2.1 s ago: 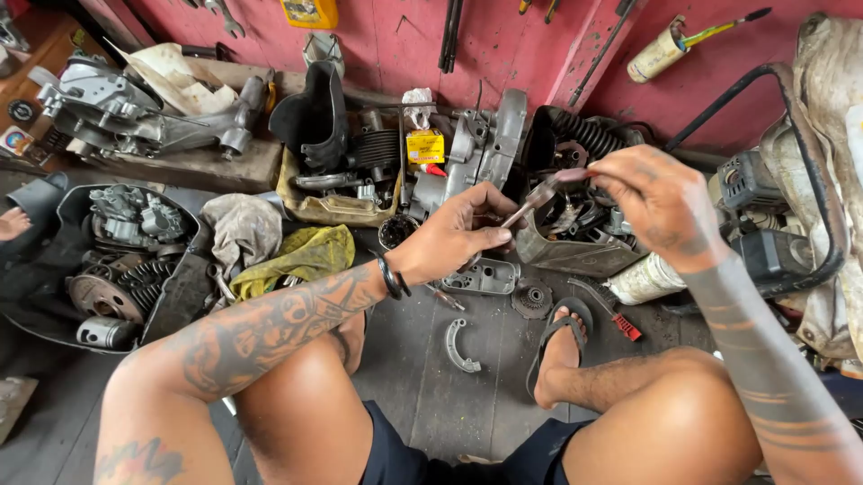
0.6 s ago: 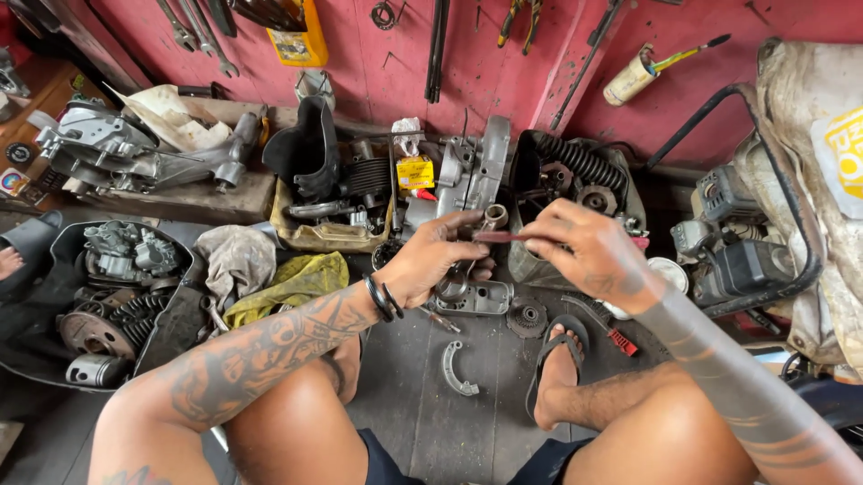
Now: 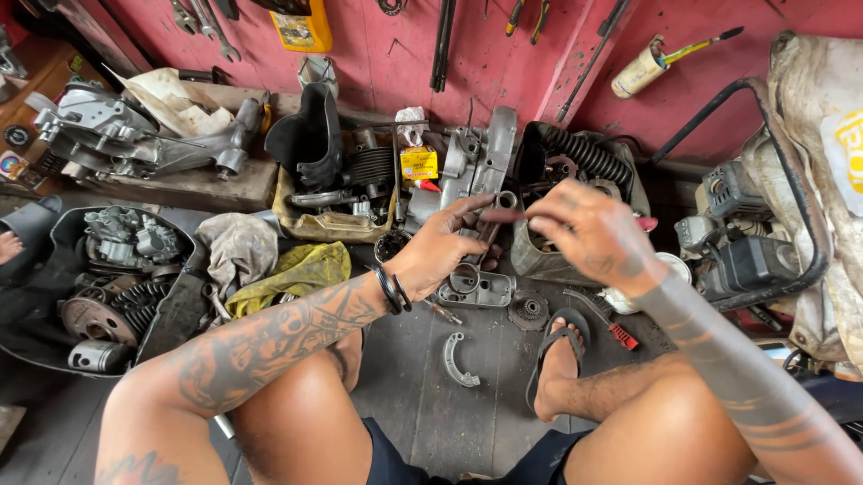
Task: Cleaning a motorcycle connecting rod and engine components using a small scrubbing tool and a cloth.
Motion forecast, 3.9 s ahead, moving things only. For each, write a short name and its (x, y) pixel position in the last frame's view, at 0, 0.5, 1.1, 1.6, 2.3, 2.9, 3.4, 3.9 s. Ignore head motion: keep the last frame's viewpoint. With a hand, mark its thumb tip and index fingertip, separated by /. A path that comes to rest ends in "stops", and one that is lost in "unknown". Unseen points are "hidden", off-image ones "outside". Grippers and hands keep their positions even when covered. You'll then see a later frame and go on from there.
metal connecting rod: (487, 240) (484, 230) (497, 226) (497, 218) (497, 221) (510, 208) (568, 218) (635, 234)
pink toothbrush: (553, 218) (545, 225) (556, 212) (544, 227) (548, 227) (606, 205) (613, 210) (694, 223)
left hand: (488, 244)/(494, 200) (474, 243)/(478, 193) (488, 251)/(480, 189) (490, 261)/(481, 187) (498, 259)/(482, 185) (497, 253)/(494, 176) (524, 278)/(551, 179) (377, 296)/(381, 253)
right hand: (536, 219)/(529, 215) (525, 224)/(514, 221) (541, 212)/(533, 206) (533, 228)/(518, 221) (540, 228)/(524, 220) (597, 185)/(596, 187) (621, 172)/(599, 190) (675, 187)/(687, 208)

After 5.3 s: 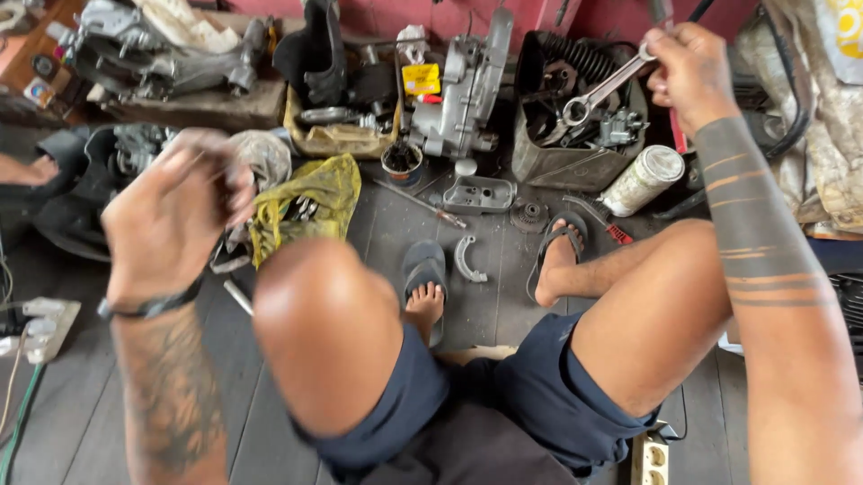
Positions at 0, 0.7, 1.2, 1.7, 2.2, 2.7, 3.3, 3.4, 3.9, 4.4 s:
metal connecting rod: (614, 81) (559, 82) (547, 55) outside (519, 8) (492, 22) (518, 28) (517, 31) (510, 27) (506, 34)
pink toothbrush: (670, 74) (632, 59) (595, 1) outside outside (547, 2) (586, 9) (577, 22) (564, 28) (556, 29)
left hand: (182, 163)/(224, 156) (527, 15)/(548, 79) (544, 30)/(570, 45) outside outside/(528, 4) (485, 10)/(494, 17) (512, 17)/(524, 16) (508, 22)/(523, 21) (505, 17)/(521, 20) (498, 27)/(512, 25)
right hand: (651, 36)/(648, 47) (597, 11)/(592, 22) outside outside outside (520, 22)/(511, 22) (555, 28)/(547, 30) (548, 40)/(539, 44) (536, 51)/(525, 53) (529, 50)/(519, 50)

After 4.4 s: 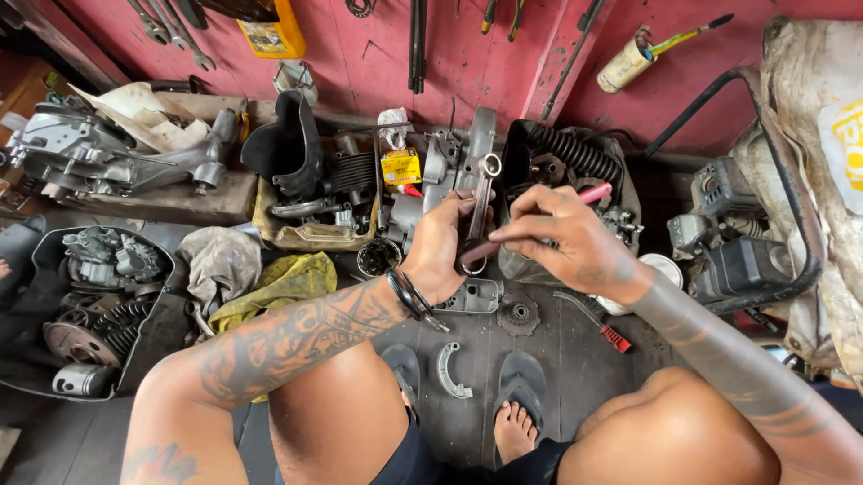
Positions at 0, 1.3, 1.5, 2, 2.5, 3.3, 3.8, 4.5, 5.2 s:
metal connecting rod: (480, 209) (486, 221) (484, 224) (486, 222) (487, 223) (492, 231) (494, 231) (493, 234) (484, 226)
pink toothbrush: (535, 224) (539, 237) (554, 218) (566, 203) (573, 201) (585, 190) (602, 185) (570, 207) (564, 216)
left hand: (470, 204)/(487, 198) (476, 214)/(490, 213) (477, 217)/(491, 214) (480, 215)/(493, 213) (480, 216)/(492, 211) (489, 222)/(500, 219) (489, 222)/(500, 221) (489, 225)/(500, 223) (476, 220)/(497, 217)
right hand: (505, 242)/(493, 242) (511, 243)/(500, 240) (532, 215)/(520, 211) (542, 203)/(531, 196) (549, 199)/(540, 192) (555, 185)/(545, 179) (575, 173)/(566, 166) (545, 203)/(536, 198) (533, 218)/(521, 216)

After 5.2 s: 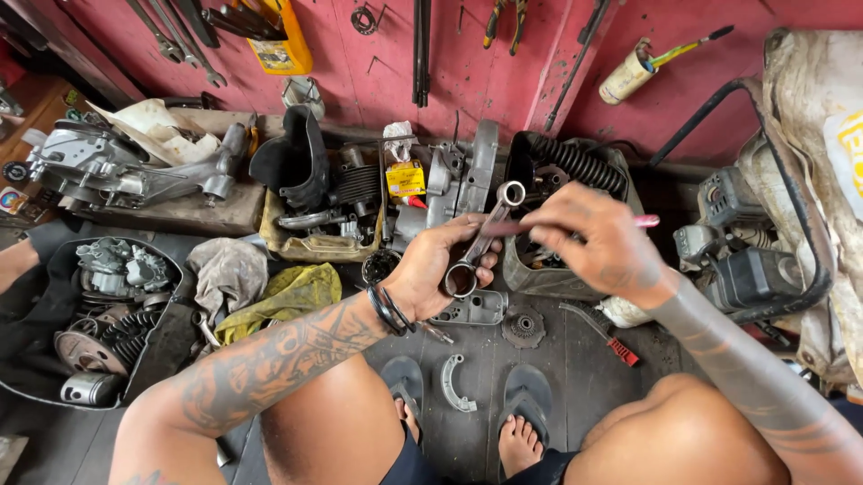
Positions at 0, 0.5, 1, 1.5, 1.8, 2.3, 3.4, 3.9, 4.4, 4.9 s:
metal connecting rod: (487, 234) (485, 227) (483, 222) (487, 246) (423, 215) (404, 300) (476, 288) (443, 278) (431, 277) (442, 271)
pink toothbrush: (566, 224) (580, 213) (583, 209) (566, 225) (624, 205) (645, 237) (512, 278) (508, 273) (492, 264) (513, 248)
left hand: (479, 228)/(500, 225) (479, 221)/(500, 216) (474, 216)/(487, 211) (483, 233)/(495, 233) (417, 206)/(428, 209) (391, 303)/(410, 281) (469, 281)/(480, 278) (439, 273)/(447, 271) (426, 271)/(435, 266) (438, 267)/(444, 263)
right hand: (535, 226)/(523, 224) (549, 215)/(539, 212) (561, 205)/(557, 198) (537, 224)/(530, 218) (577, 203)/(580, 190) (611, 228)/(614, 224) (494, 278)/(486, 270) (483, 270)/(474, 266) (470, 267)/(465, 261) (493, 248)/(491, 242)

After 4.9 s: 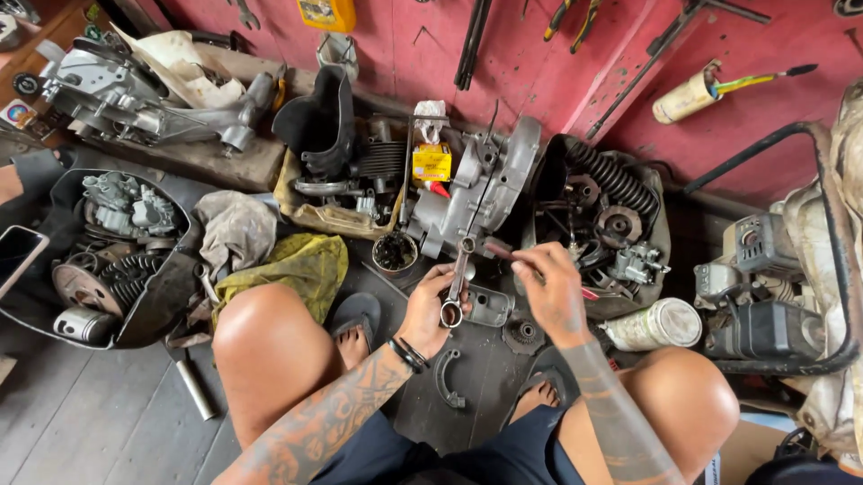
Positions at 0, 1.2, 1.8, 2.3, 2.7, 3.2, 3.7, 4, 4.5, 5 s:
metal connecting rod: (458, 279) (467, 286) (473, 280) (475, 283) (476, 287) (465, 274) (462, 274) (465, 271) (473, 272) (477, 278)
pink toothbrush: (537, 269) (517, 292) (535, 294) (543, 295) (512, 319) (510, 314) (514, 320) (526, 317) (528, 312) (536, 298)
left hand: (455, 274)/(462, 271) (463, 281)/(474, 278) (462, 283)/(479, 269) (455, 280)/(479, 272) (447, 278)/(477, 275) (440, 270)/(471, 267) (438, 270)/(468, 268) (439, 267)/(471, 263) (441, 265)/(480, 263) (443, 267)/(484, 269)
right hand: (516, 265)/(514, 258) (491, 287)/(488, 284) (510, 284)/(505, 279) (518, 285)/(513, 283) (484, 316)/(479, 313) (482, 307)/(475, 305) (486, 322)/(479, 320) (500, 320)/(489, 318) (498, 312)/(493, 311) (508, 304)/(501, 301)

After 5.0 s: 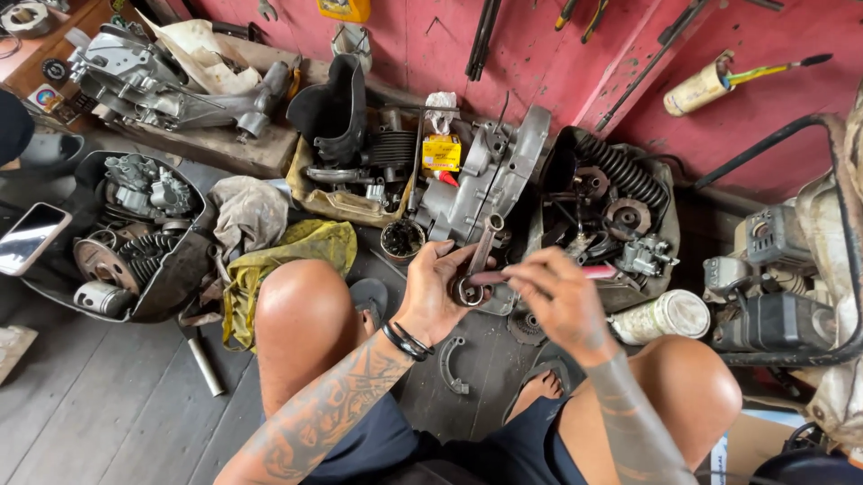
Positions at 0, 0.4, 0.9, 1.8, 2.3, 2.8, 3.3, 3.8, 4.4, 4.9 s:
pink toothbrush: (541, 275) (536, 280) (541, 279) (539, 274) (526, 281) (540, 280) (555, 274) (555, 270) (552, 268) (555, 259)
left hand: (449, 242)/(490, 247) (450, 243)/(492, 249) (454, 245)/(496, 249) (454, 246)/(491, 249) (451, 243)/(488, 248) (450, 243)/(490, 247) (451, 250)/(485, 246) (464, 262)/(487, 243) (451, 246)/(492, 243) (449, 244)/(491, 243)
right hand: (514, 280)/(506, 277) (508, 291)/(499, 286) (512, 287)/(506, 281) (508, 284)/(505, 277) (495, 293)/(488, 287) (512, 288)/(505, 281) (529, 281)/(521, 275) (526, 276)/(521, 269) (519, 275)/(514, 267) (523, 263)/(518, 256)

